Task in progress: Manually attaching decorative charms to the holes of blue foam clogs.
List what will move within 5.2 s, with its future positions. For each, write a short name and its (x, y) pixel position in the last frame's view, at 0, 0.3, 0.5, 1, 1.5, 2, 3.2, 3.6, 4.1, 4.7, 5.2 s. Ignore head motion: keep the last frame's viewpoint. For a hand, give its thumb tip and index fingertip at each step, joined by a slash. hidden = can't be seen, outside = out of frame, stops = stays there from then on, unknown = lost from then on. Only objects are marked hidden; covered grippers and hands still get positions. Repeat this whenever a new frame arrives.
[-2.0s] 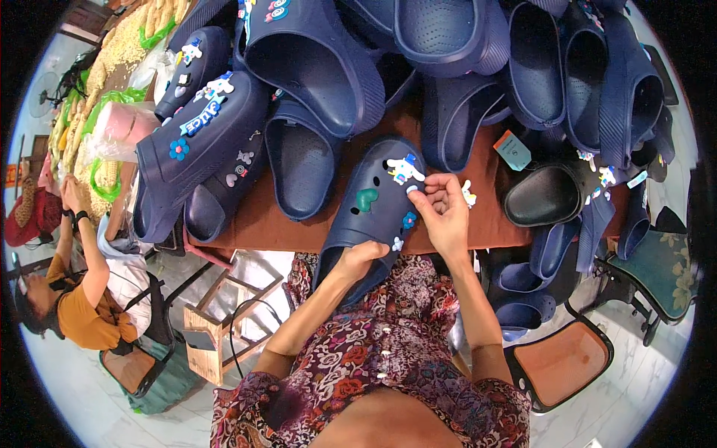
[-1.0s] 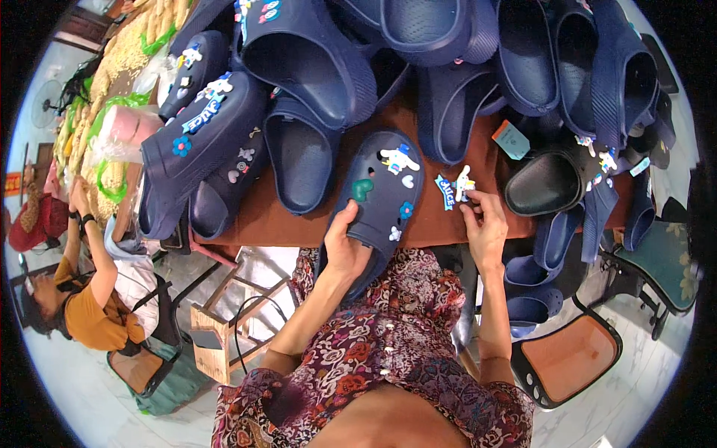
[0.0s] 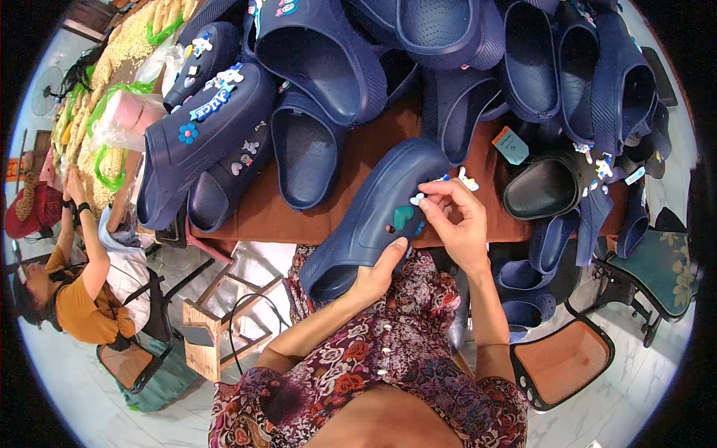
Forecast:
white heart charm: (417, 199) (422, 203) (423, 205) (414, 190) (372, 169) (374, 173) (400, 179) (398, 177) (399, 182) (399, 177) (390, 180)
left hand: (400, 240)/(402, 217) (407, 244)/(406, 221) (408, 246)/(407, 226) (395, 232)/(396, 212) (345, 196)/(364, 189) (331, 202)/(360, 191) (356, 216)/(376, 204) (355, 209)/(376, 200) (356, 210)/(378, 202) (355, 210)/(378, 199) (382, 242)/(374, 211)
right hand: (423, 204)/(421, 192) (430, 203)/(430, 193) (432, 205)/(434, 199) (425, 191)/(425, 185) (488, 186)/(488, 180) (480, 192)/(482, 181) (395, 207)/(390, 186) (402, 199)/(385, 185) (424, 185)/(416, 169) (403, 198)/(392, 185) (486, 201)/(487, 196)

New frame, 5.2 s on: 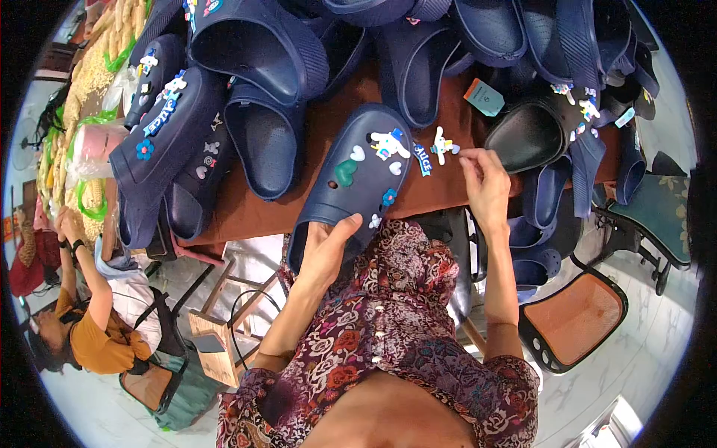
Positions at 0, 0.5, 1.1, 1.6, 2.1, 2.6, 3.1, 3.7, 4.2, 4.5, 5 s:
navy clog with green heart charm: (354, 181) (347, 196) (345, 193) (345, 194) (348, 193) (351, 189) (353, 189) (351, 187) (347, 190) stops
white heart charm: (357, 153) (336, 156) (330, 157) (333, 156) (335, 158) (339, 166) (345, 169) (338, 165) (335, 155) (334, 155) (356, 164)
white heart charm: (455, 149) (458, 150) (398, 193) (388, 193) (379, 206) (381, 209) (382, 211) (380, 209) (377, 201) (378, 200) (390, 209)
left hand: (359, 218)/(348, 188) (332, 209)/(342, 192) (335, 213)/(345, 193) (334, 210)/(347, 191) (342, 215)/(351, 194) (352, 227)/(354, 203) (355, 231)/(356, 205) (344, 222)/(350, 198) (310, 208)/(336, 185) (311, 212)/(330, 187) (340, 228)/(350, 198)
right hand: (466, 159)/(467, 154) (458, 153)/(464, 145) (396, 201)/(394, 184) (390, 201)/(385, 184) (384, 210)/(382, 200) (385, 211)/(387, 210) (387, 212)/(387, 214) (393, 209)/(393, 209) (449, 159)/(450, 142) (429, 171)/(437, 160) (431, 184)/(440, 177)

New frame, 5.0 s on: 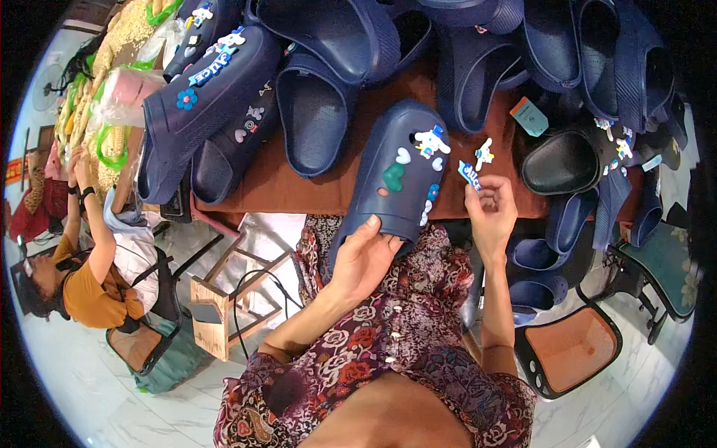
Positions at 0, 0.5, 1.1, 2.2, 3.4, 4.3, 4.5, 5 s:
navy clog with green heart charm: (392, 184) (400, 190) (404, 188) (402, 202) (403, 202) (412, 197) (408, 202) (262, 101)
white heart charm: (402, 156) (431, 175) (426, 182) (432, 194) (432, 192) (440, 161) (460, 157) (300, 8)
white heart charm: (428, 206) hidden hidden hidden (423, 242) (446, 231) (465, 237) (426, 118)
blue Alice banner charm: (469, 176) (409, 215) (391, 210) (395, 213) (395, 214) (395, 201) (405, 212) (242, 140)
left hand: (377, 217)/(389, 189) (399, 231)/(403, 205) (386, 207)/(392, 200) (400, 218)/(397, 203) (392, 209)/(395, 201) (368, 203)/(407, 182) (388, 233)/(421, 188) (296, 222)/(342, 130)
right hand: (467, 190)/(476, 184) (415, 224)/(425, 216) (401, 235)/(406, 219) (421, 222)/(414, 196) (436, 225)/(438, 197) (418, 265)/(446, 221) (391, 275)/(405, 237) (382, 243)/(390, 183)

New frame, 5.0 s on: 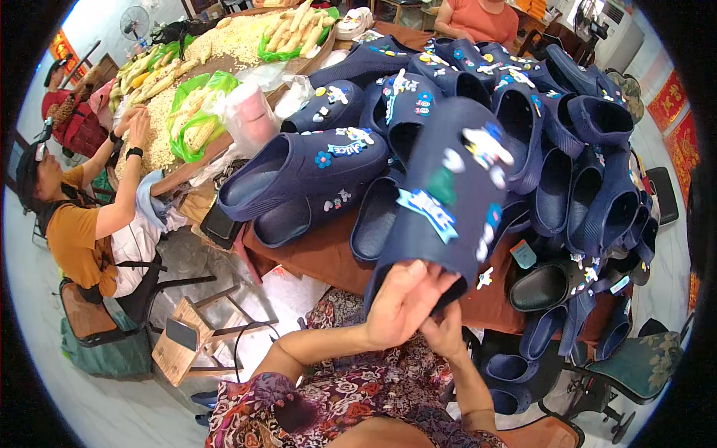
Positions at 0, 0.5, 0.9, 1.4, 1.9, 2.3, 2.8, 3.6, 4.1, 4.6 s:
navy clog with green heart charm: (443, 202) (366, 140) (385, 127) (426, 123) (365, 109) stops
blue Alice banner charm: (427, 213) (382, 121) (354, 73) (393, 77) hidden hidden hidden hidden hidden hidden
left hand: (412, 266)/(439, 229) (350, 250)/(331, 210) (373, 241)/(356, 199) (320, 187)/(291, 151) (304, 173)/(280, 142) (319, 210)/(309, 187) (435, 303)/(450, 302) (469, 305)/(483, 300) (482, 317)/(498, 315) (475, 318)/(489, 316)
right hand: (411, 316)/(427, 276) (396, 178)/(389, 166) (428, 152)/(414, 153) (466, 161)/(462, 155) (395, 129)/(378, 145) (413, 195)/(418, 179) (493, 346)/(493, 343) (556, 334)/(570, 335) (580, 350)/(593, 357) (585, 346)/(600, 352)

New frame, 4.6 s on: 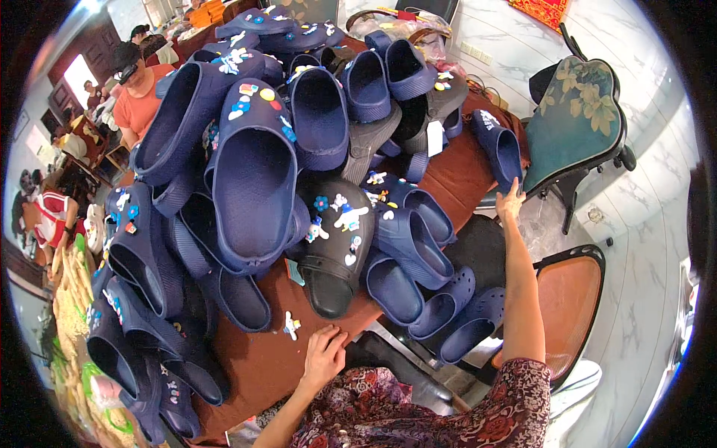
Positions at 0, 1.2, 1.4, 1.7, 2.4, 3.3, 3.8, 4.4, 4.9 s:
small navy clog with cartoon charms: (423, 211) (430, 212) (448, 206) (432, 206) (478, 195) (265, 386) (242, 392) (250, 387) (255, 387)
large navy clog with colorful charms: (253, 174) (253, 174) (253, 174) (253, 174) (253, 174) (253, 174) (253, 174) (253, 174) (319, 198)
small pink and blue charm: hidden hidden hidden hidden hidden (279, 324) (262, 351) stops
small round blue and pink charm: hidden hidden hidden hidden hidden (298, 323) (272, 361) (270, 366) (270, 366)
left hand: (339, 346)/(345, 334) (369, 324)/(377, 304) (394, 315)/(404, 283) (404, 299)/(410, 263) (399, 263)/(420, 231) (333, 389)/(330, 373) (261, 406)/(253, 390) stops
right hand: (500, 193)/(520, 177) (447, 221)/(451, 216) (460, 212)/(463, 204) (463, 207)/(465, 200) (516, 231)/(515, 219) (368, 353)/(360, 337) (318, 406)/(315, 391) (337, 295)/(358, 271) (339, 283)/(336, 272)

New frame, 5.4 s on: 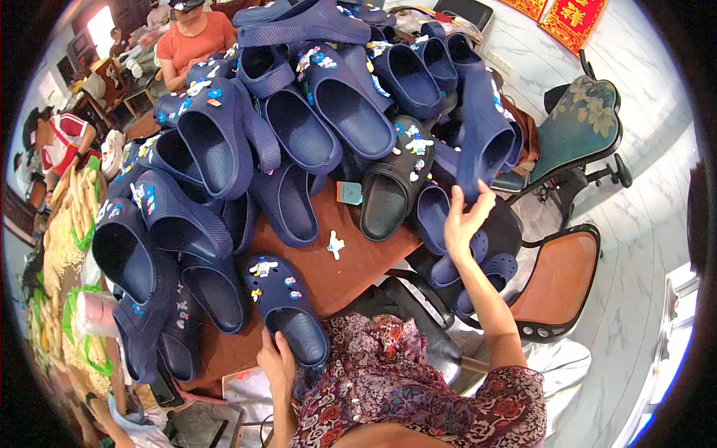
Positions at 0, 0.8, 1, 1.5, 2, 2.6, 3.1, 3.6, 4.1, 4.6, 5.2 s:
large navy clog with colorful charms: (485, 132) (503, 128) (496, 136) stops
small pink and blue charm: (289, 280) (290, 280) (288, 284) (288, 279) (291, 278) (295, 277) (314, 263) (311, 263) (309, 263) (309, 263) hidden
small round blue and pink charm: (295, 295) (295, 294) (294, 298) (297, 292) (296, 295) (304, 294) (303, 294) (300, 295) (301, 295) (315, 275) hidden
left hand: (277, 333)/(270, 324) (276, 333)/(269, 324) (275, 335)/(268, 328) (280, 334)/(265, 328) (294, 297)/(297, 291) (289, 298)/(296, 294) (288, 296)/(295, 291) (286, 303)/(293, 297) (287, 304)/(294, 302) (288, 304)/(297, 304) (268, 313)/(276, 297)
right hand: (455, 188)/(475, 182) (489, 155)/(490, 148) (483, 160)/(478, 155) (427, 190)/(427, 186) (289, 280)/(304, 272) (293, 279)/(301, 272) (316, 256)/(317, 259) (308, 272)/(312, 266) (294, 295)/(310, 287) (314, 270)/(319, 271) (305, 269)/(312, 265)

